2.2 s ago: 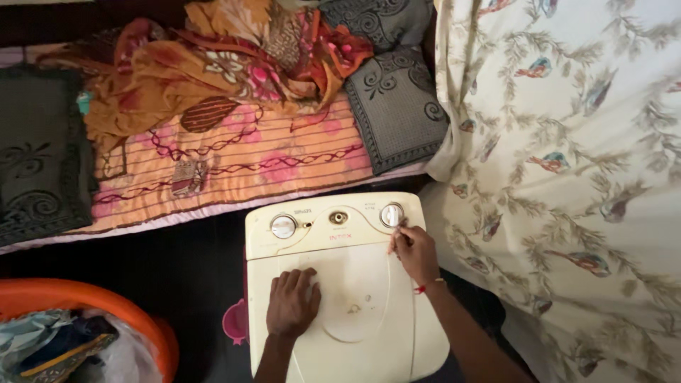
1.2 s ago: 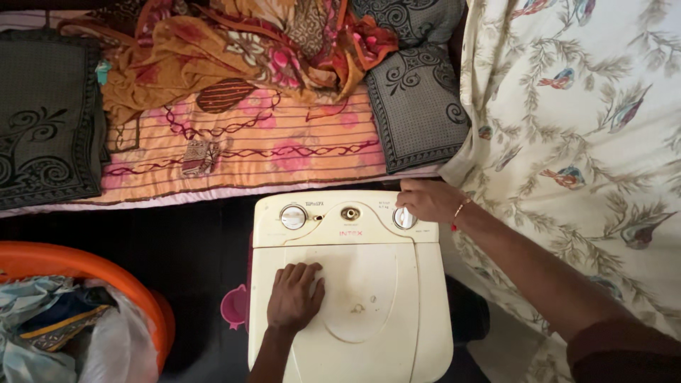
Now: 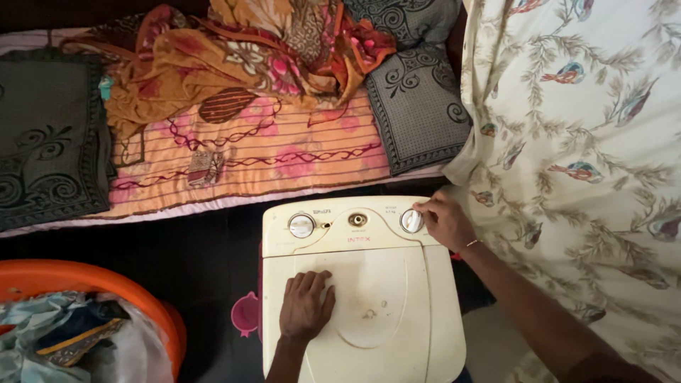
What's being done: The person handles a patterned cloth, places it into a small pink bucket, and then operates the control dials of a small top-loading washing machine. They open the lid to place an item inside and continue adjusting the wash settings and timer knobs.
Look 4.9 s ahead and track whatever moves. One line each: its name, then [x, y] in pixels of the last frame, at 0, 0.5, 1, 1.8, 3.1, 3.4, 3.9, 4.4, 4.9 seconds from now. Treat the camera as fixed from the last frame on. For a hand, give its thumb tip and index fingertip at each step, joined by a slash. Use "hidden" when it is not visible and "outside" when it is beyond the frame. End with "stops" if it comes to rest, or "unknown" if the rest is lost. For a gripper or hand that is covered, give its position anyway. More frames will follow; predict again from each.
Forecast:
small patterned cloth: hidden hidden hidden [431, 203] [427, 206] [430, 204] [436, 255] [443, 310] [547, 342]
cream washing machine lid: [364, 316] [364, 316] [364, 316] [364, 316] [364, 316] [364, 316] [364, 316] [366, 315] [381, 332]
left hand: [331, 289]/[328, 274] [332, 291]/[329, 277] [334, 290]/[331, 276] [335, 291]/[331, 276] [335, 291]/[331, 276] [334, 291]/[332, 276] [334, 290]/[330, 275] outside/[391, 381] outside
right hand: [421, 211]/[416, 209] [425, 216]/[420, 211] [443, 196]/[438, 199] [417, 209]/[423, 205] [413, 209]/[418, 205] [420, 205]/[420, 200] [435, 233]/[436, 225] [431, 302]/[429, 297] [531, 325]/[529, 315]

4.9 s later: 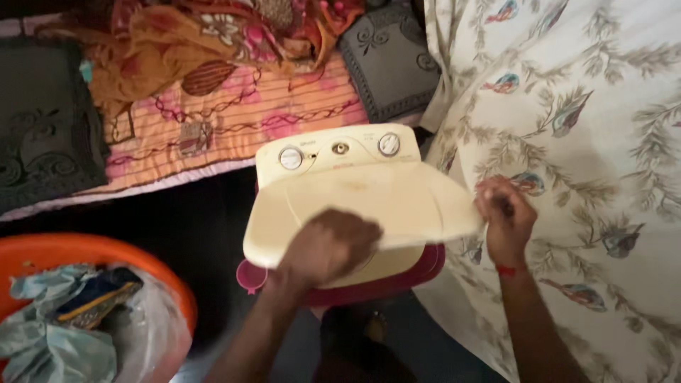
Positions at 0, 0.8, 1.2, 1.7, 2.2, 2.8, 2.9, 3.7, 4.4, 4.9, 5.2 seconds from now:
small patterned cloth: [500, 205] [506, 142] [503, 139] [501, 140] [500, 140] [503, 155] [501, 177] [453, 245] [416, 208] hidden hidden
cream washing machine lid: [364, 213] [360, 162] [357, 159] [356, 159] [356, 158] [359, 169] [356, 190] [352, 234] [346, 225] stops
left hand: [369, 250]/[374, 240] [359, 160]/[360, 144] [356, 157]/[357, 142] [355, 155]/[356, 141] [356, 157]/[357, 141] [360, 174]/[359, 160] [368, 200]/[365, 185] [358, 300]/[370, 288] [302, 248]/[292, 229] [276, 237]/[256, 225] [276, 238]/[255, 225]
right hand: [487, 194]/[485, 188] [492, 127]/[494, 118] [488, 125]/[490, 116] [487, 123]/[488, 115] [487, 126]/[487, 118] [489, 140]/[488, 132] [488, 163]/[487, 156] [442, 238]/[439, 234] [406, 209]/[414, 190] [295, 209]/[304, 179] [279, 218]/[269, 198]

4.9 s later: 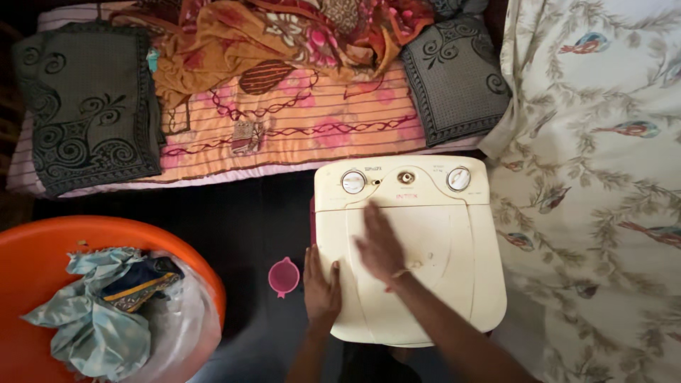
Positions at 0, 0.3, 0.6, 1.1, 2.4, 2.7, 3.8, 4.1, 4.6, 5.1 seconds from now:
left hand: [335, 266]/[314, 249] [334, 266]/[313, 248] [335, 264]/[313, 248] [340, 264]/[317, 247] [344, 243]/[316, 236] stops
right hand: [355, 237]/[368, 208] [338, 245]/[330, 223] [460, 227]/[449, 206] [420, 243]/[401, 229] [378, 191]/[377, 191] [376, 191]/[376, 189] [419, 170]/[413, 169] [447, 192]/[441, 185] [487, 202]/[475, 194] [470, 205]/[472, 202]

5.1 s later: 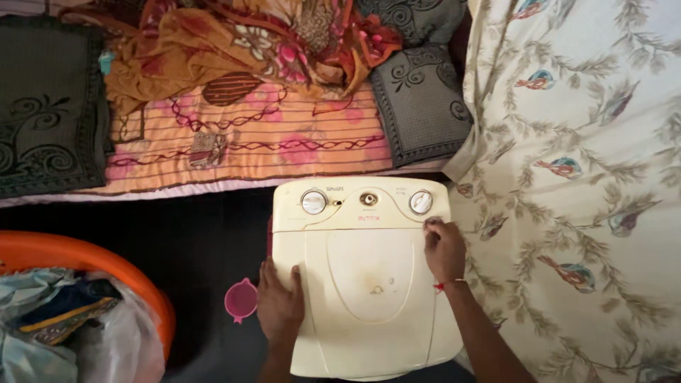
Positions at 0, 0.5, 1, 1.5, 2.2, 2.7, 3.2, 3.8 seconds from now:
small patterned cloth: [433, 227] [367, 222] hidden hidden hidden [425, 221] [401, 211] [296, 220]
right hand: [428, 230]/[430, 227] [364, 234]/[359, 228] [268, 240]/[270, 238] [276, 203]/[271, 203] [428, 186]/[424, 176] [422, 232]/[424, 223] [393, 217]/[395, 206] [289, 234]/[285, 226]

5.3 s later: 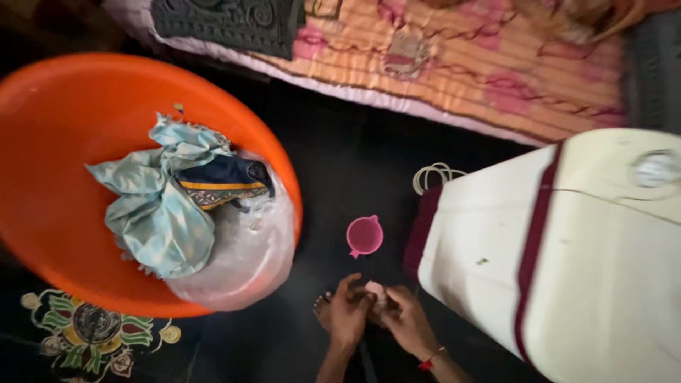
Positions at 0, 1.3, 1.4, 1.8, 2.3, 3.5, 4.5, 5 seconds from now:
small patterned cloth: [376, 297] [365, 248] [368, 246] [368, 250] [367, 248] hidden [369, 252] [392, 299]
left hand: [369, 296]/[361, 277] [357, 248]/[361, 241] [359, 250]/[361, 244] [363, 253]/[364, 244] [361, 252]/[363, 247] [365, 239]/[365, 234] [364, 245]/[365, 240] [386, 293]/[390, 289]
right hand: [381, 309]/[375, 289] [372, 245]/[367, 245] [378, 246]/[372, 244] [373, 245]/[368, 243] [363, 254]/[365, 253] [367, 229]/[363, 238] [371, 243]/[369, 237] [404, 297]/[396, 283]

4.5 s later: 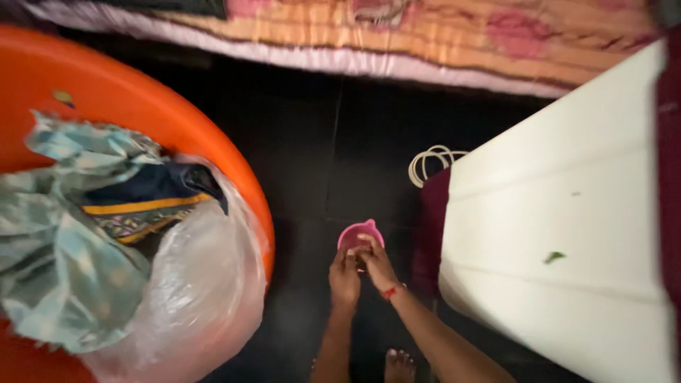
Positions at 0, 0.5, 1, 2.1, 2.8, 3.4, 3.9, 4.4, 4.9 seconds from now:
small patterned cloth: [360, 259] [408, 329] hidden outside outside outside outside outside outside
left hand: [352, 250]/[353, 244] [398, 323]/[403, 314] unknown
right hand: [361, 247]/[357, 239] [425, 323]/[408, 302] outside outside outside outside outside outside outside

